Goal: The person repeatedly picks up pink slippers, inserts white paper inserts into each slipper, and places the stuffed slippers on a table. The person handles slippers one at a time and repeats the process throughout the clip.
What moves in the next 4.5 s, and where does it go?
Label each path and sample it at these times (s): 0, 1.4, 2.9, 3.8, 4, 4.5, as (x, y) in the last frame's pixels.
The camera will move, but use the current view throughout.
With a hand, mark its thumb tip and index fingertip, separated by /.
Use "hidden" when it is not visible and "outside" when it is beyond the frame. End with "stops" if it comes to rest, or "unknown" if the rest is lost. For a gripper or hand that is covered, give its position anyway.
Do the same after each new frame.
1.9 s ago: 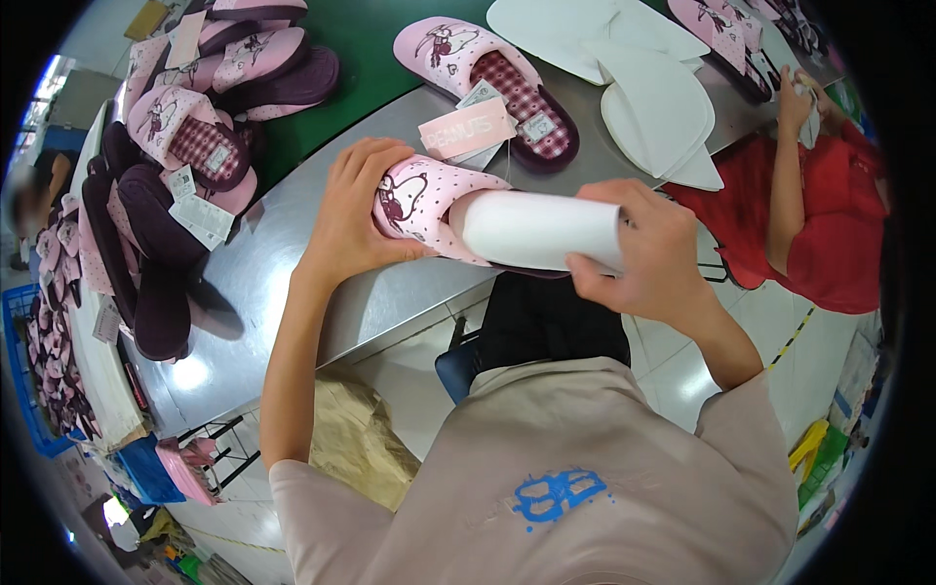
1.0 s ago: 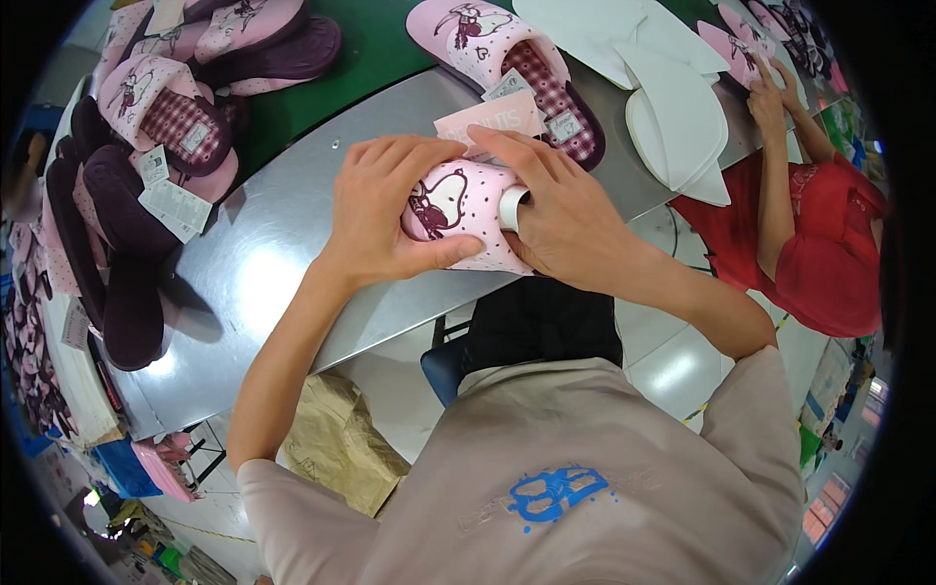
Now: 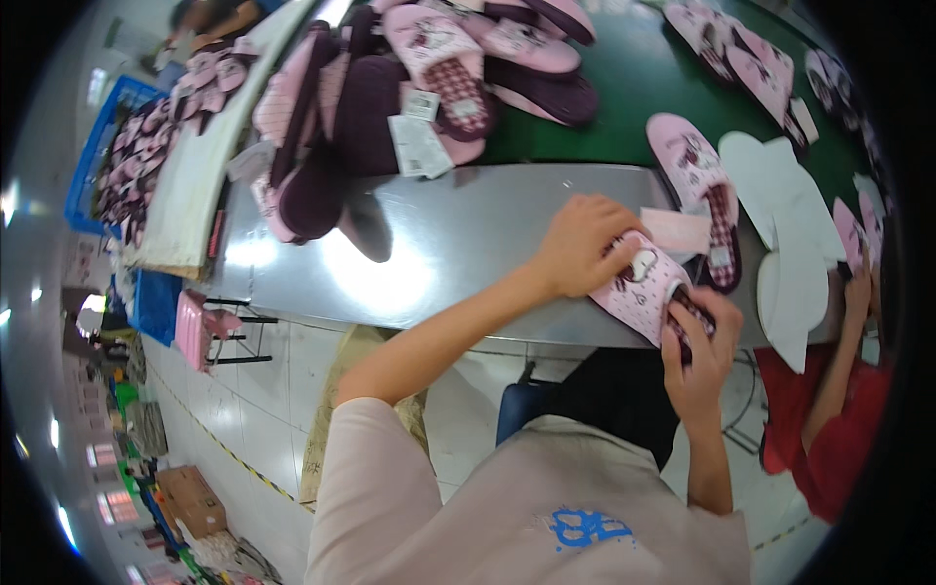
pink cartoon slipper: (654, 292) (644, 297) (706, 327) (706, 327) (673, 318) (652, 315)
pink cartoon slipper: (699, 190) (699, 190) (703, 246) (736, 264) stops
white paper insert: (794, 292) (794, 292) (788, 275) (792, 276) (813, 321) (687, 380)
left hand: (630, 245)/(635, 232) (591, 187)/(592, 186) (689, 207)/(694, 180) (675, 260)/(693, 215) (636, 306)/(650, 250) (637, 486)/(675, 239)
right hand: (663, 330)/(675, 309) (682, 297)/(670, 291) (767, 230)/(786, 212) (826, 262)/(837, 252) (865, 309)/(860, 274) (776, 345)/(762, 305)

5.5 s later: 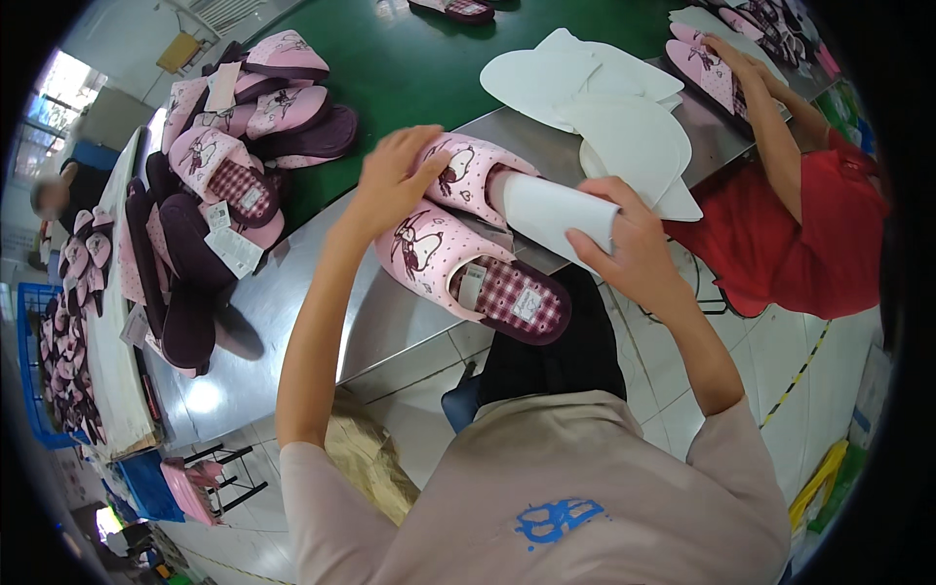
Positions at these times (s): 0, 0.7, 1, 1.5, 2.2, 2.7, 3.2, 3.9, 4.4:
pink cartoon slipper: (468, 273) (468, 273) (468, 273) (468, 273) (468, 273) (468, 273) (486, 254) outside outside
pink cartoon slipper: (483, 178) (494, 177) (491, 171) (492, 168) (488, 167) (492, 174) (481, 168) outside outside
pink cartoon slipper: (193, 241) (193, 241) (193, 241) (193, 241) (193, 241) (193, 241) (193, 241) (193, 228) (196, 215)
left hand: (442, 160)/(436, 131) (464, 151)/(457, 129) (466, 151)/(456, 127) (466, 152)/(453, 131) (455, 149)/(444, 130) (447, 144)/(443, 131) (437, 143)/(439, 132) (230, 231)/(185, 229) (214, 198)/(169, 211)
right hand: (572, 234)/(587, 214) (489, 166)/(495, 158) (485, 166)/(488, 154) (494, 178)/(482, 163) (476, 197)/(503, 186) (493, 229)/(499, 197) (486, 232)/(486, 193) (470, 94)/(464, 85) (491, 213)/(489, 202)

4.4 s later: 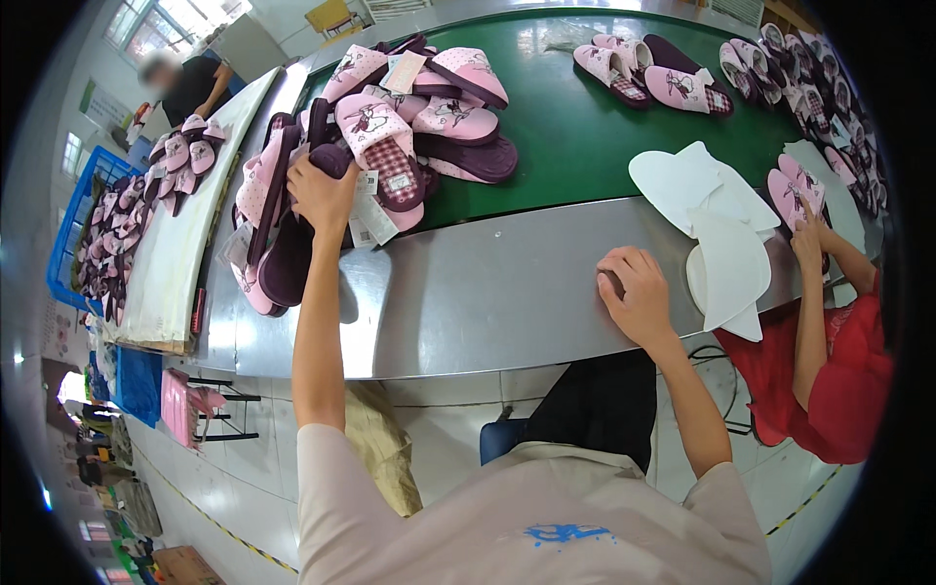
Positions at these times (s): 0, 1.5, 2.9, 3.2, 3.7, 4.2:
pink cartoon slipper: (331, 173) (338, 292) (552, 273) (547, 264) (552, 271) (552, 271)
pink cartoon slipper: (380, 149) (419, 223) (626, 264) stops
white paper insert: hidden hidden (675, 186) (671, 180) (697, 178) (573, 372)
left hand: (356, 166)/(305, 156) (366, 325)/(345, 323) (550, 349)/(546, 306) (603, 367)/(615, 321) (609, 358)/(611, 316) (564, 357)/(550, 304)
right hand: (605, 281)/(606, 271) (435, 227)/(457, 181) (702, 248)/(713, 214) (661, 216)/(663, 189) (763, 215)/(751, 174) (578, 418)/(567, 400)

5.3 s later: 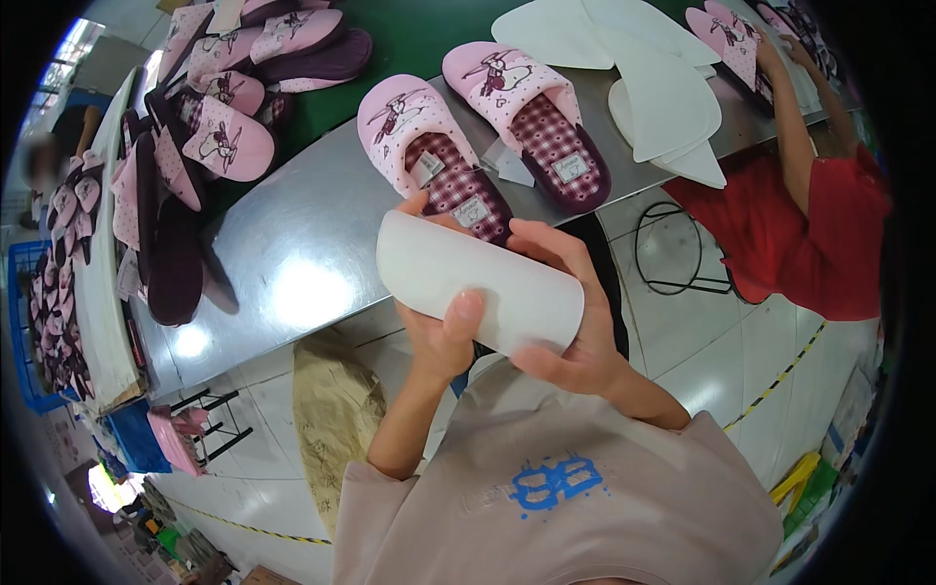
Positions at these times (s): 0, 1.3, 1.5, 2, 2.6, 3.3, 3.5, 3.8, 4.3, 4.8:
pink cartoon slipper: (430, 158) (477, 220) (473, 215) (497, 218) (484, 185) (497, 204) (492, 207) (487, 205) (479, 200) (482, 209)
white paper insert: (480, 285) (487, 190) (482, 185) (486, 209) hidden hidden hidden hidden hidden hidden
left hand: (465, 296)/(410, 195) (472, 249)/(451, 165) (472, 243)/(449, 164) (459, 224)/(435, 165) (396, 172)/(390, 170) (437, 236)/(449, 176) (421, 229)/(443, 182) (400, 228)/(428, 183) (378, 215)/(412, 177) (395, 222)/(427, 184)
right hand: (513, 347)/(504, 282) (487, 216)/(490, 201) (485, 215)/(486, 198) (478, 266)/(496, 233) (499, 260)/(482, 217) (457, 284)/(430, 245) (452, 289)/(429, 242) (450, 280)/(436, 230) (458, 269)/(450, 236) (449, 274)/(435, 235)

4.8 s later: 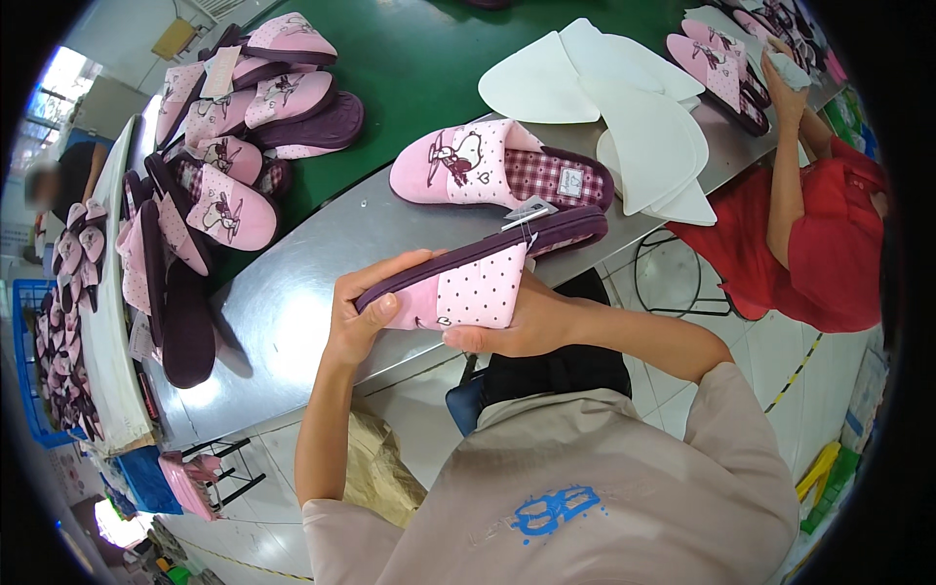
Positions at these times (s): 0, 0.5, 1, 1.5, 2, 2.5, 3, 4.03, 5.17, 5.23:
pink cartoon slipper: (480, 278) (478, 273) (465, 249) (445, 276) (451, 294) (454, 297) (466, 293) stops
white paper insert: (538, 83) (538, 83) (538, 83) (536, 83) (521, 17) (522, 43) (526, 294) (582, 223) (498, 158) (498, 157)
left hand: (399, 301)/(426, 256) (402, 305)/(433, 254) (390, 248)/(402, 230) (375, 238)/(373, 217) (437, 282)/(464, 269) (452, 270)/(477, 254) (473, 367)/(417, 205) (448, 178)/(431, 95) (481, 213)/(462, 130) (485, 213)/(466, 128)
right hand: (452, 344)/(437, 305) (446, 339)/(429, 307) (429, 281)/(422, 263) (558, 122)/(543, 87) (566, 50)/(541, 29) (566, 74)/(550, 47) (612, 279)/(579, 246) (603, 253)/(609, 224) (494, 184)/(501, 159) (494, 183)/(501, 159)

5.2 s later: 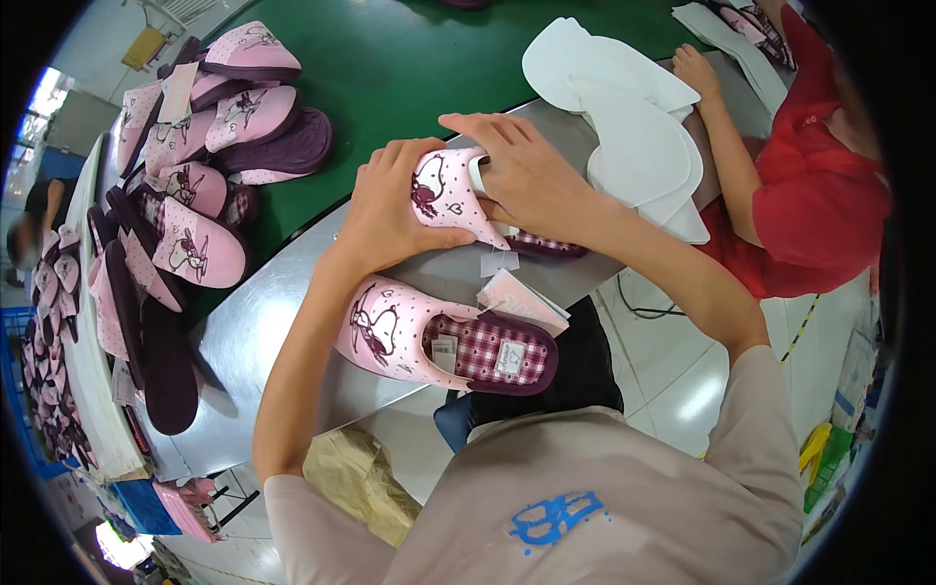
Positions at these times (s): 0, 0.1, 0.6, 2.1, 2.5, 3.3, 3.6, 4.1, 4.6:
pink cartoon slipper: (475, 197) (476, 197) (460, 195) (471, 226) (466, 227) (465, 216) (459, 209) (460, 195) (470, 198)
white paper insert: (478, 175) (479, 175) (479, 172) hidden hidden hidden hidden hidden (504, 184)
left hand: (462, 238)/(439, 148) (466, 239)/(443, 146) (409, 194)/(397, 160) (431, 262)/(422, 205) (404, 229)/(414, 202) (388, 213)/(398, 191) (377, 209)/(388, 186) (357, 198)/(382, 184) (403, 301)/(358, 250)
right hand: (476, 206)/(482, 178) (476, 205)/(482, 178) (504, 213)/(505, 174) (439, 304)/(416, 288) (436, 294)/(422, 271) (489, 271)/(456, 207) (521, 227)/(479, 166) (494, 261)/(473, 191) (486, 222)/(500, 200)

